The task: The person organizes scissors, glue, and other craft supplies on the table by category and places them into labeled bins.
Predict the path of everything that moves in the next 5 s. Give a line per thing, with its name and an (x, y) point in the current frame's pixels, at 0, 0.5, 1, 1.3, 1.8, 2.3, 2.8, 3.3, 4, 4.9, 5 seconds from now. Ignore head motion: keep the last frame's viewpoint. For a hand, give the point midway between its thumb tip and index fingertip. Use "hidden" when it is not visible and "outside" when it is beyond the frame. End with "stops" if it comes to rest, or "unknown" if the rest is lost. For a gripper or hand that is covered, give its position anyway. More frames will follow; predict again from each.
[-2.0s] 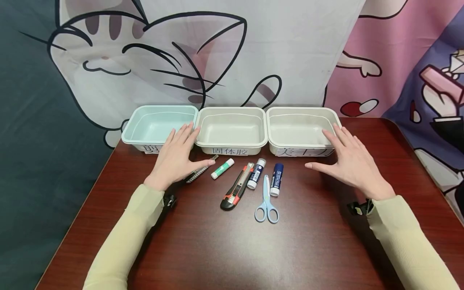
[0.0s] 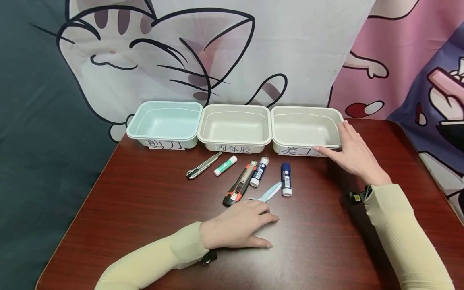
light blue scissors: (262, 200) (262, 201) (263, 204) (264, 206) (256, 184) (206, 140) (160, 118) (155, 116) (162, 117) hidden hidden
left hand: (274, 233) (257, 211) (255, 215) (253, 217) (247, 196) (203, 148) (158, 126) (150, 123) (157, 121) (175, 113) (178, 114)

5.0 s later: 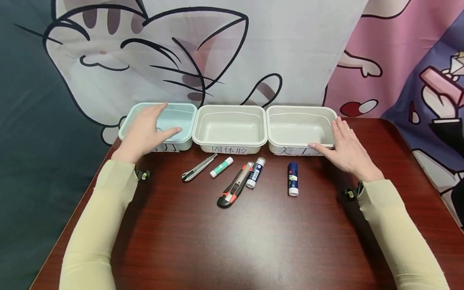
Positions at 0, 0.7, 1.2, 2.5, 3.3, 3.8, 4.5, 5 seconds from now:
green and white glue stick: (221, 168) (221, 168) (221, 168) (223, 168) (224, 168) (223, 155) (210, 113) (208, 110)
left hand: (171, 116) (197, 135) (215, 152) (225, 164) (227, 165) (225, 151) (210, 110) (207, 106)

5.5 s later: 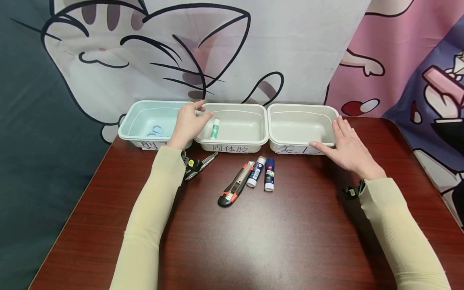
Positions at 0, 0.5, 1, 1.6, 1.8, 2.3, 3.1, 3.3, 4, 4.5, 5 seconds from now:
blue glue stick with white cap: (256, 172) (256, 172) (256, 172) (256, 172) (256, 172) (256, 172) (257, 172) (257, 172) (261, 172) (264, 170) (265, 165)
left hand: (207, 105) (210, 106) (219, 111) (238, 130) (244, 142) (251, 163) (263, 168) (263, 168) (265, 167) (267, 166) (268, 164)

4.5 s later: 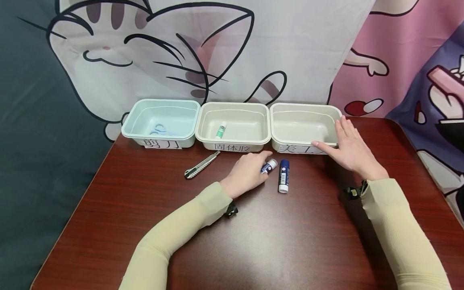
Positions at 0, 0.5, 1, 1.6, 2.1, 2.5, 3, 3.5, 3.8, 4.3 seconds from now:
blue glue stick with white cap: (266, 169) (268, 164) (256, 135) (240, 111) (237, 110) (231, 131) stops
left hand: (269, 165) (270, 163) (258, 131) (240, 106) (236, 103) (231, 107) (232, 106) (238, 107) (243, 109) (252, 116)

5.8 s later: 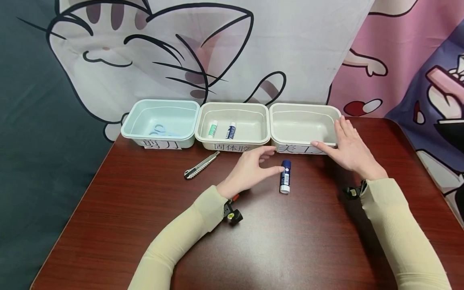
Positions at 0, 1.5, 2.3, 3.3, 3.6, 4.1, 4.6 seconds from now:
dark blue glue stick with blue cap: (285, 176) (287, 175) (285, 172) (284, 162) (283, 159) (279, 149) (272, 141)
left hand: (280, 158) (289, 171) (287, 171) (285, 161) (284, 157) (279, 147) (273, 138)

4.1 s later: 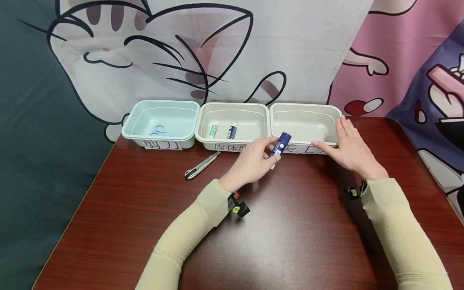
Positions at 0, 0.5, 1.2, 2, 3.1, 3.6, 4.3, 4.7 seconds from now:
dark blue glue stick with blue cap: (279, 149) (272, 141) (258, 128) (246, 114) (255, 132) stops
left hand: (280, 147) (273, 138) (258, 124) (246, 111) (245, 107) (245, 108) (236, 121) (224, 134)

